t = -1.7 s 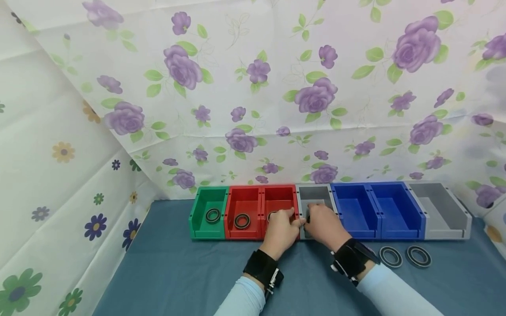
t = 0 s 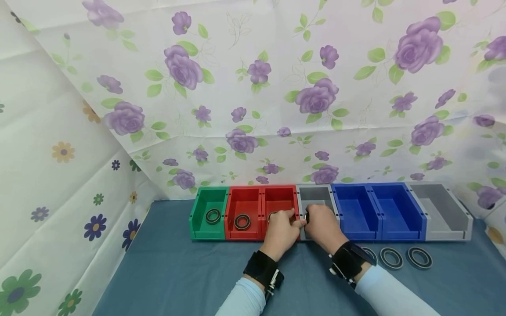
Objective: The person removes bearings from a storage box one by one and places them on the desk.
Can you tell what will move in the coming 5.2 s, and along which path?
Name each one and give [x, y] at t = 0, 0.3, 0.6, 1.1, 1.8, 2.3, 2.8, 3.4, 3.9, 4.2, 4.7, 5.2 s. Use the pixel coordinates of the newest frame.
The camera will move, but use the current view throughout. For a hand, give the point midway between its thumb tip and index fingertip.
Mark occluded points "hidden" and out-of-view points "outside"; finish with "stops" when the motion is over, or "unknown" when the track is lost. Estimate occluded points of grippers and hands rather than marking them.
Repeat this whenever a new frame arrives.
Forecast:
black and silver ring bearing: [308, 216] [308, 215] [309, 213] [318, 207] [329, 211] [347, 234] [342, 253] [340, 257] stops
right hand: [303, 220] [302, 216] [301, 210] [307, 205] [317, 209] [331, 230] [329, 249] [329, 254] stops

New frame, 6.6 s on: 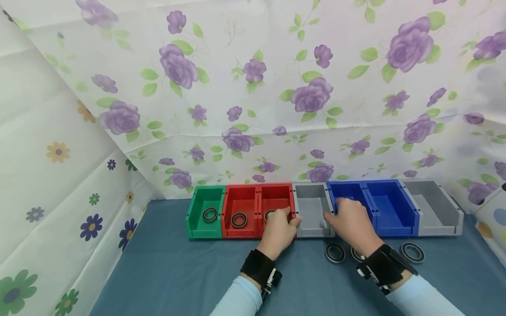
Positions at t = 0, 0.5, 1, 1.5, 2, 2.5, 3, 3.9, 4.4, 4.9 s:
black and silver ring bearing: [270, 216] hidden hidden hidden hidden hidden hidden [279, 204] [282, 206] [294, 221]
left hand: [294, 212] [286, 205] [280, 198] [283, 203] [283, 217] [282, 219] [281, 217] [281, 199] [286, 203] [297, 219]

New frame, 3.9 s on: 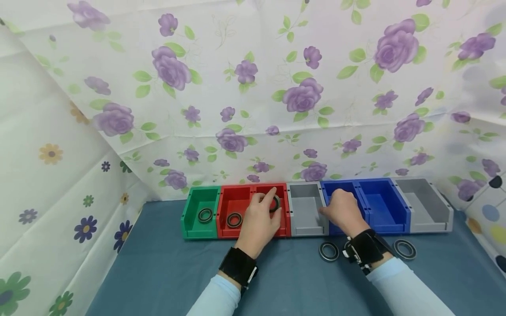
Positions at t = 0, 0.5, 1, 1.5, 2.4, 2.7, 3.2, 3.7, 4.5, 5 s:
black and silver ring bearing: [273, 204] [275, 205] [287, 220] [303, 246] [306, 254] stops
left hand: [275, 198] [279, 202] [291, 217] [304, 242] [305, 253] [304, 251] [304, 252] [305, 246] [256, 193] [241, 195]

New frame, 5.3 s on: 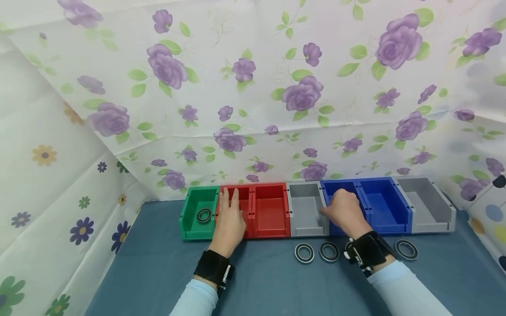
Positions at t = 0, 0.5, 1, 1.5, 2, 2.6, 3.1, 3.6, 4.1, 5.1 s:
black and silver ring bearing: hidden hidden hidden hidden [243, 215] [241, 214] [237, 206] [246, 201] [256, 210] [275, 245]
left hand: [237, 200] [241, 205] [240, 213] [242, 219] [243, 216] [241, 210] [240, 201] [249, 197] [261, 206] [280, 243]

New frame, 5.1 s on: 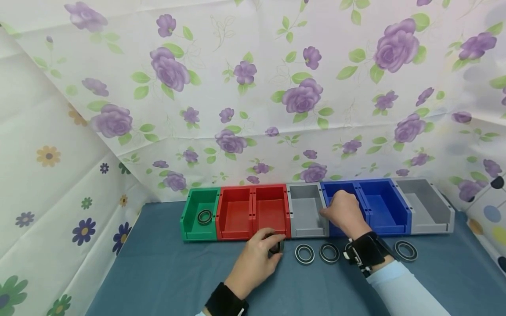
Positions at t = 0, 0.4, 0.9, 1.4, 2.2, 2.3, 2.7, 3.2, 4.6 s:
left hand: [280, 243] [278, 248] [279, 252] [280, 251] [279, 250] [278, 246] [258, 225] [214, 201] [210, 210]

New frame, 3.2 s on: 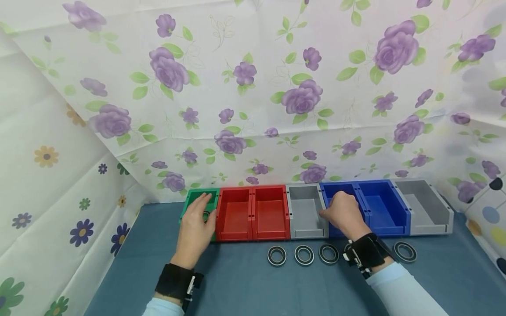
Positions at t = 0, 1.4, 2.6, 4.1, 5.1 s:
black and silver ring bearing: [205, 216] [207, 216] [207, 217] [210, 212] [236, 233]
left hand: [213, 202] [209, 211] [209, 216] [216, 209] [242, 230]

